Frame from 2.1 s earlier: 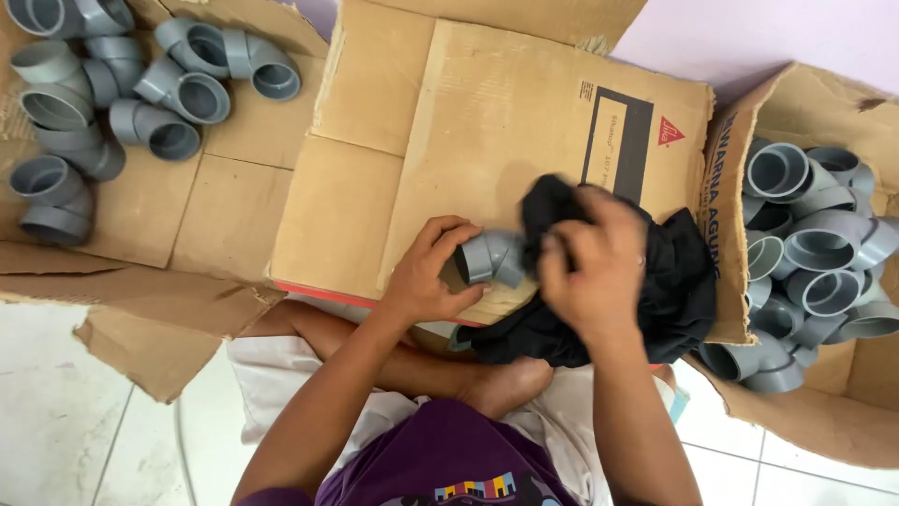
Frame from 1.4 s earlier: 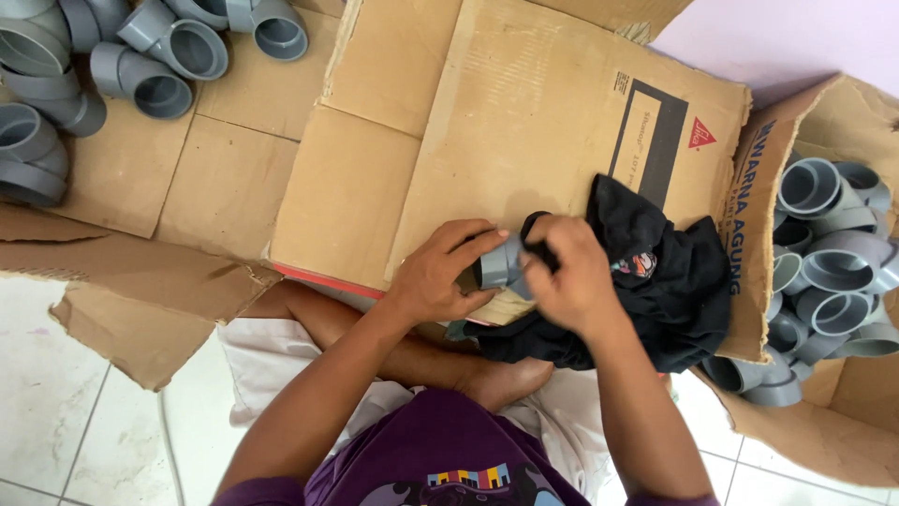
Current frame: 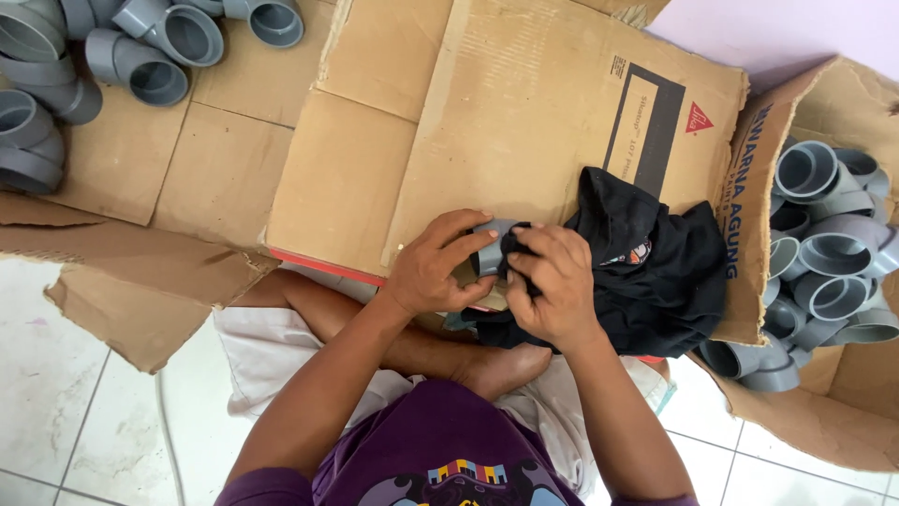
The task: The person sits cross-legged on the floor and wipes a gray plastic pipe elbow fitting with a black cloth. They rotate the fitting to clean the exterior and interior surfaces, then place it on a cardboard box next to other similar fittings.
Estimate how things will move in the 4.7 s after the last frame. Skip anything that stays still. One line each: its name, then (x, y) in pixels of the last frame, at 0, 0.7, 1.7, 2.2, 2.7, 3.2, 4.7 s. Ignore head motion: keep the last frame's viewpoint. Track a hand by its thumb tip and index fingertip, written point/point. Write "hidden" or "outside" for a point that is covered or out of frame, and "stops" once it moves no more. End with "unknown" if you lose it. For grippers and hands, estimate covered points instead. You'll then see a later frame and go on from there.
right hand: (510, 267)/(505, 257) (502, 282)/(500, 282) (515, 278)/(516, 279) (507, 291)/(493, 273) (504, 247)/(493, 226) (517, 259)/(518, 229) (503, 281)/(502, 272)

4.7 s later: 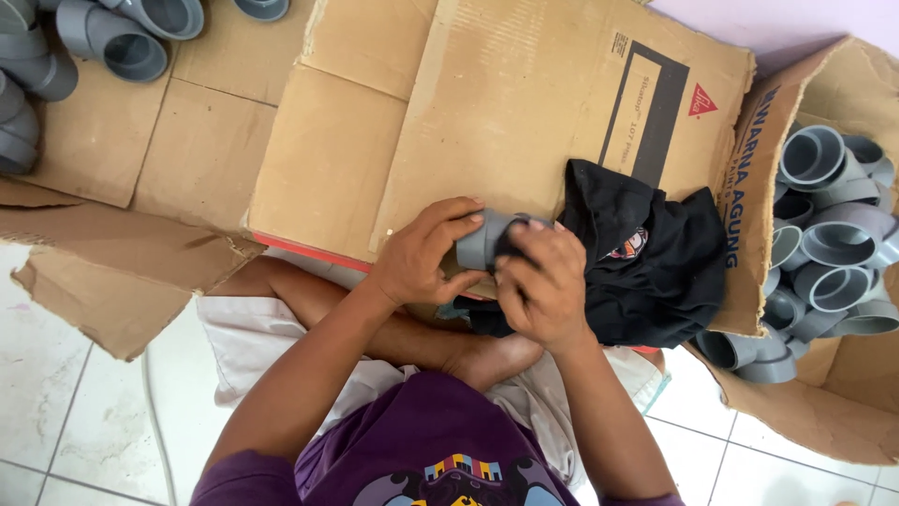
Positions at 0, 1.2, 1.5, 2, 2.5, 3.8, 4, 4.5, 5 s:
right hand: (494, 270)/(493, 260) (510, 232)/(508, 221) (482, 278)/(470, 271) (493, 235)/(495, 220) (493, 270)/(499, 247) (502, 283)/(499, 273) (500, 255)/(505, 232) (492, 270)/(478, 252) (492, 258)/(501, 222)

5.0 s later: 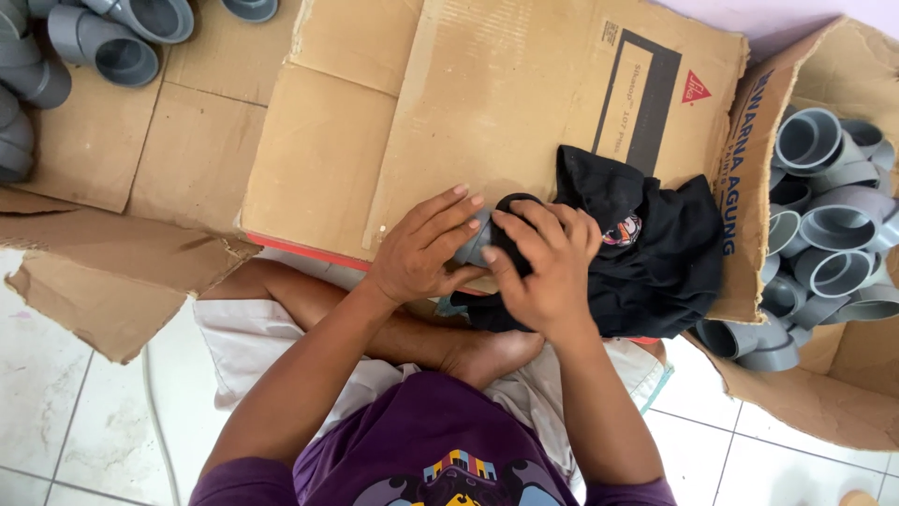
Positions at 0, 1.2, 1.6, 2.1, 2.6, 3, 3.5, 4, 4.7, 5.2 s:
gray plastic pipe elbow: (479, 239) (485, 239) (481, 235) (477, 243) (473, 256) (482, 256) (483, 259) (484, 255) (472, 242) (471, 249)
left hand: (494, 263)/(483, 221) (494, 269)/(493, 235) (495, 265)/(477, 243) (495, 268)/(475, 236) (492, 273)/(489, 223) (498, 282)/(490, 224) (497, 300)/(501, 248) (497, 284)/(491, 257) (482, 266)/(483, 220) (483, 273)/(482, 217)
right hand: (486, 248)/(494, 213) (504, 259)/(502, 236) (501, 243)/(499, 237) (494, 233)/(497, 227) (486, 252)/(483, 243) (508, 220)/(498, 223) (497, 290)/(501, 269) (508, 249)/(510, 233) (497, 238)/(503, 211) (484, 276)/(495, 256)

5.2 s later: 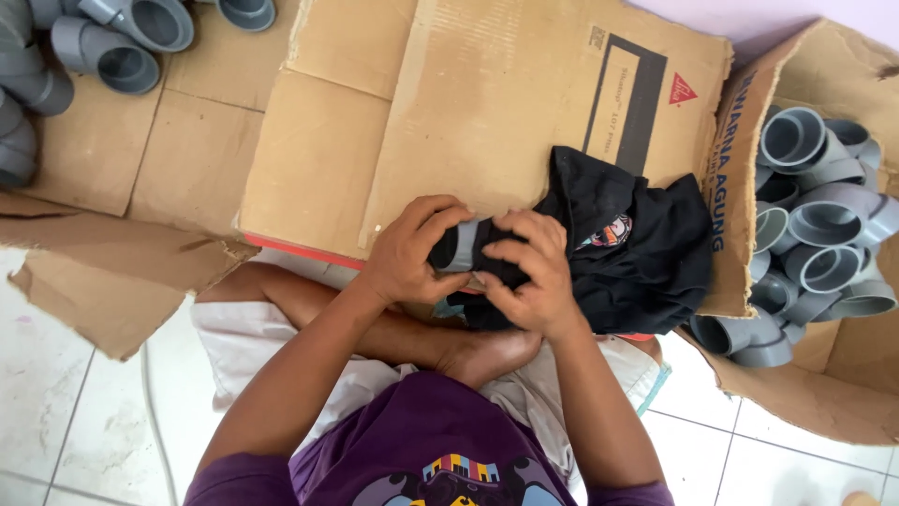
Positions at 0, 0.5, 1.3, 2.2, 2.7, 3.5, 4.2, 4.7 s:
left hand: (476, 269)/(474, 214) (478, 267)/(479, 225) (476, 270)/(477, 219) (477, 273)/(478, 231) (478, 272)/(481, 233) (481, 273)/(479, 237) (484, 266)/(477, 224) (480, 263)/(476, 223)
right hand: (476, 272)/(486, 252) (500, 237)/(507, 216) (477, 264)/(489, 255) (488, 271)/(490, 260) (480, 277)/(484, 268) (493, 277)/(486, 260) (520, 229)/(510, 215) (482, 257)/(490, 226)

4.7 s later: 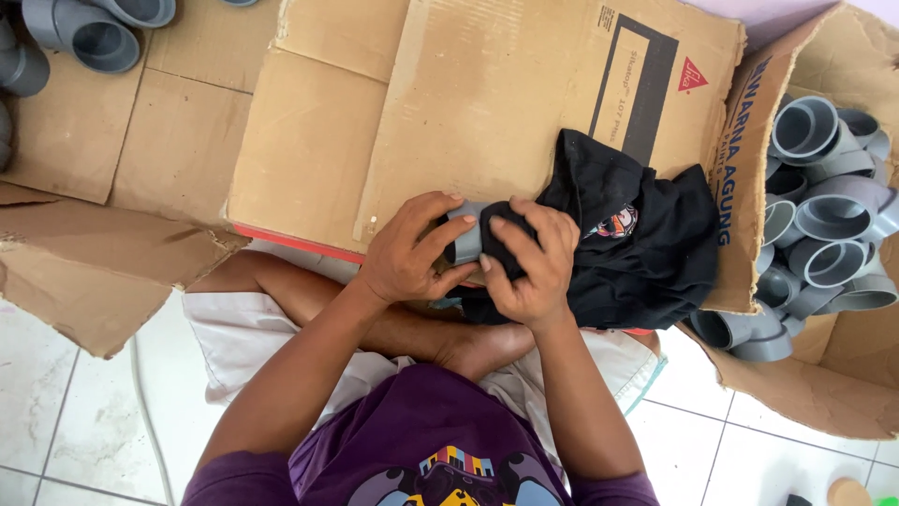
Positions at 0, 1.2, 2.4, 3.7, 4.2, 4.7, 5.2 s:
gray plastic pipe elbow: (469, 233) (477, 232) (472, 233) (466, 220) (464, 210) (470, 214) (480, 207)
left hand: (479, 258)/(475, 218) (476, 256)/(477, 230) (479, 264)/(480, 228) (478, 250)/(470, 204) (471, 235)/(462, 205) (471, 235)/(462, 210) (476, 266)/(471, 222)
right hand: (482, 254)/(490, 221) (499, 232)/(504, 226) (481, 275)/(477, 269) (521, 223)/(506, 196) (479, 245)/(479, 226) (528, 216)/(522, 200) (509, 247)/(509, 209)

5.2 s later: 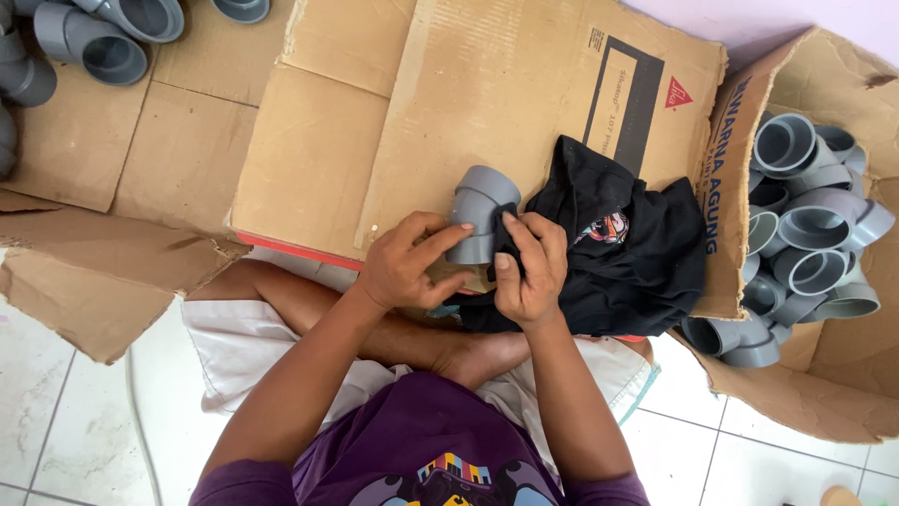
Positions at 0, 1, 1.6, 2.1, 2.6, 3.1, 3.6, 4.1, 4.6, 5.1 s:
gray plastic pipe elbow: (479, 215) (470, 242) (473, 239) (470, 240) (470, 257) (473, 252) (473, 238) (468, 248) (478, 248) (469, 243)
left hand: (475, 272)/(470, 230) (486, 298)/(475, 233) (484, 278)/(477, 228) (487, 281)/(487, 235) (486, 288)/(477, 254) (482, 279)/(475, 261) (484, 265)/(490, 235) (479, 279)/(471, 220) (489, 286)/(488, 243) (481, 270)/(479, 230)
right hand: (507, 253)/(506, 216) (475, 281)/(483, 264) (495, 264)/(496, 255) (497, 288)/(494, 256) (499, 241)/(479, 219) (528, 271)/(486, 240) (494, 287)/(495, 256) (497, 298)/(492, 262) (527, 240)/(513, 239) (463, 304)/(479, 283)

